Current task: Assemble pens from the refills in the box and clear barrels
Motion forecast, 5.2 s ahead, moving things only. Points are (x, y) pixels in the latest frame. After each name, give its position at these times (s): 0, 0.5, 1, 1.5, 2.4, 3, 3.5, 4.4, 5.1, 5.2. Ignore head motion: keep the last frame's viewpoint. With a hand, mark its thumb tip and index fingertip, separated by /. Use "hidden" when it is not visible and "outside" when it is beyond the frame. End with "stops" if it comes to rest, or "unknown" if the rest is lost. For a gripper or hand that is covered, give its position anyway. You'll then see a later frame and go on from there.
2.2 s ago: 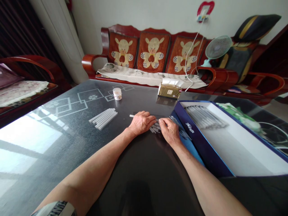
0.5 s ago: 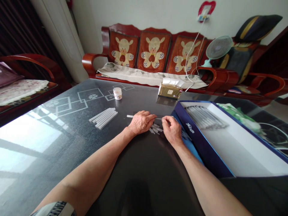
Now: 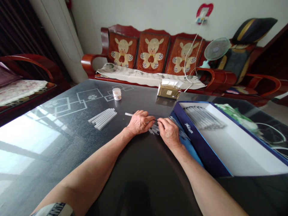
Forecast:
translucent pen barrel: (138, 116) (146, 110) (157, 113) (155, 120) (153, 121) (153, 122) (153, 121) (154, 122) (153, 124) (152, 126)
thin pen refill: (157, 121) (171, 123) hidden hidden hidden hidden hidden hidden hidden hidden
left hand: (153, 121)/(154, 118) (150, 115)/(154, 114) (150, 109)/(147, 108) (157, 122)/(156, 120) (157, 120)/(154, 122) (160, 118)/(155, 125) (160, 120)/(158, 123) (162, 118)/(157, 125) (162, 120)/(158, 124) (161, 118)/(159, 125)
right hand: (160, 123)/(156, 121) (170, 125)/(170, 122) (170, 114)/(169, 115) (165, 116)/(167, 113) (163, 115)/(164, 117) (164, 115)/(163, 115) (164, 115)/(165, 115) (164, 115)/(164, 116) (165, 114)/(167, 113) (173, 111)/(174, 109)

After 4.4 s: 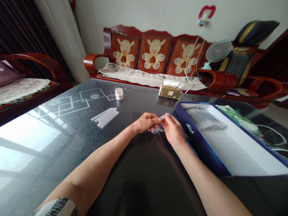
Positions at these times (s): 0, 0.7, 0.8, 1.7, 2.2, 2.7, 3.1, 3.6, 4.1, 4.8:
translucent pen barrel: (156, 121) (155, 123) (154, 125) (146, 116) (120, 103) (99, 111) hidden hidden hidden hidden
left hand: (164, 118)/(159, 124) (164, 120)/(160, 124) (163, 118)/(161, 125) (152, 110)/(151, 112) (126, 102)/(126, 103) (105, 108)/(106, 109) (108, 107)/(106, 109) (138, 111)/(138, 111) (139, 112)/(139, 111) (160, 122)/(164, 117)
right hand: (167, 115)/(166, 116) (167, 114)/(169, 113) (175, 111)/(176, 109) (165, 121)/(162, 118) (165, 121)/(162, 118) (165, 121)/(161, 119) (165, 121)/(161, 119) (189, 107)/(184, 105) (193, 118)/(193, 119) (162, 115)/(174, 107)

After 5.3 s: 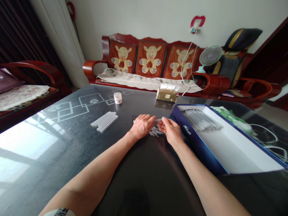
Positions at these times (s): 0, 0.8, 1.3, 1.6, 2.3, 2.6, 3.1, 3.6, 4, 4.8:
translucent pen barrel: (148, 121) (142, 121) (142, 121) (142, 120) (142, 121) (142, 121) (143, 121) (140, 121) (141, 122) (137, 119)
right hand: (162, 117)/(162, 119) (159, 118)/(158, 122) (159, 119)/(158, 123) (157, 121)/(157, 119) (158, 120)/(157, 122) (159, 118)/(158, 123) (158, 119)/(157, 123) (161, 125)/(159, 124) (160, 124)/(157, 123) (159, 123)/(156, 118)

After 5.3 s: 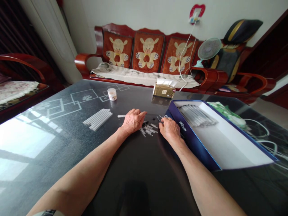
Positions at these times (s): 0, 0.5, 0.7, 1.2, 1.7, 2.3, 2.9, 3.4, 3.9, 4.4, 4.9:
translucent pen barrel: (131, 116) (131, 116) (133, 115) (144, 112) (139, 108) (148, 120) (138, 117) (97, 110) hidden hidden hidden
left hand: (144, 116)/(146, 113) (143, 116)/(144, 113) (146, 117)/(147, 115) (149, 117)/(149, 111) (141, 104)/(144, 103) (153, 119)/(148, 121) (145, 113)/(143, 116) (104, 106)/(104, 110) (108, 113)/(103, 108) (112, 115)/(107, 110) (120, 116)/(116, 109)
right hand: (161, 123)/(161, 122) (164, 121)/(163, 120) (156, 118)/(154, 115) (156, 115)/(157, 114) (152, 116)/(152, 115) (157, 112)/(157, 116) (156, 121)/(153, 119) (152, 122)/(150, 122) (152, 122)/(151, 122) (147, 128)/(148, 120) (143, 133)/(145, 121)

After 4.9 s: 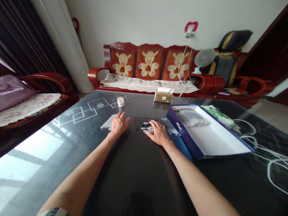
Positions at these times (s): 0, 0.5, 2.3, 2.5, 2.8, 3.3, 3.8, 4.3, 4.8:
translucent pen barrel: hidden hidden hidden hidden hidden (146, 127) (142, 127) (133, 127) (128, 132)
left hand: (128, 119)/(125, 113) (144, 122)/(140, 116) (142, 119)/(139, 116) (142, 119)/(139, 116) (142, 119)/(139, 116) (146, 118)/(147, 124) (145, 119)/(145, 123) (141, 120)/(142, 121) (140, 126)/(137, 129)
right hand: (146, 132)/(148, 122) (146, 132)/(149, 122) (180, 123)/(182, 124) (178, 122)/(182, 125) (184, 114)/(186, 118) (145, 129)/(145, 130) (145, 128)/(144, 130) (149, 126)/(147, 128) (141, 135)/(138, 137)

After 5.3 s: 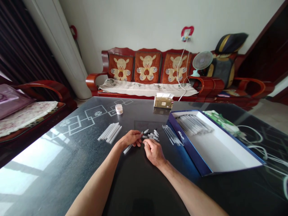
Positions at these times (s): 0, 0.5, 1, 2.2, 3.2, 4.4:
translucent pen barrel: (133, 144) (138, 140) (138, 137) (136, 131) (136, 131) (155, 132)
left hand: (145, 134)/(142, 139) (148, 139)/(148, 138) (151, 138)/(149, 136) (146, 129)/(148, 127) (149, 131)/(149, 130) (153, 144)/(159, 141)
right hand: (146, 143)/(142, 145) (154, 134)/(152, 134) (153, 134)/(153, 137) (150, 133)/(149, 132) (154, 131)/(151, 126) (155, 125)/(155, 127)

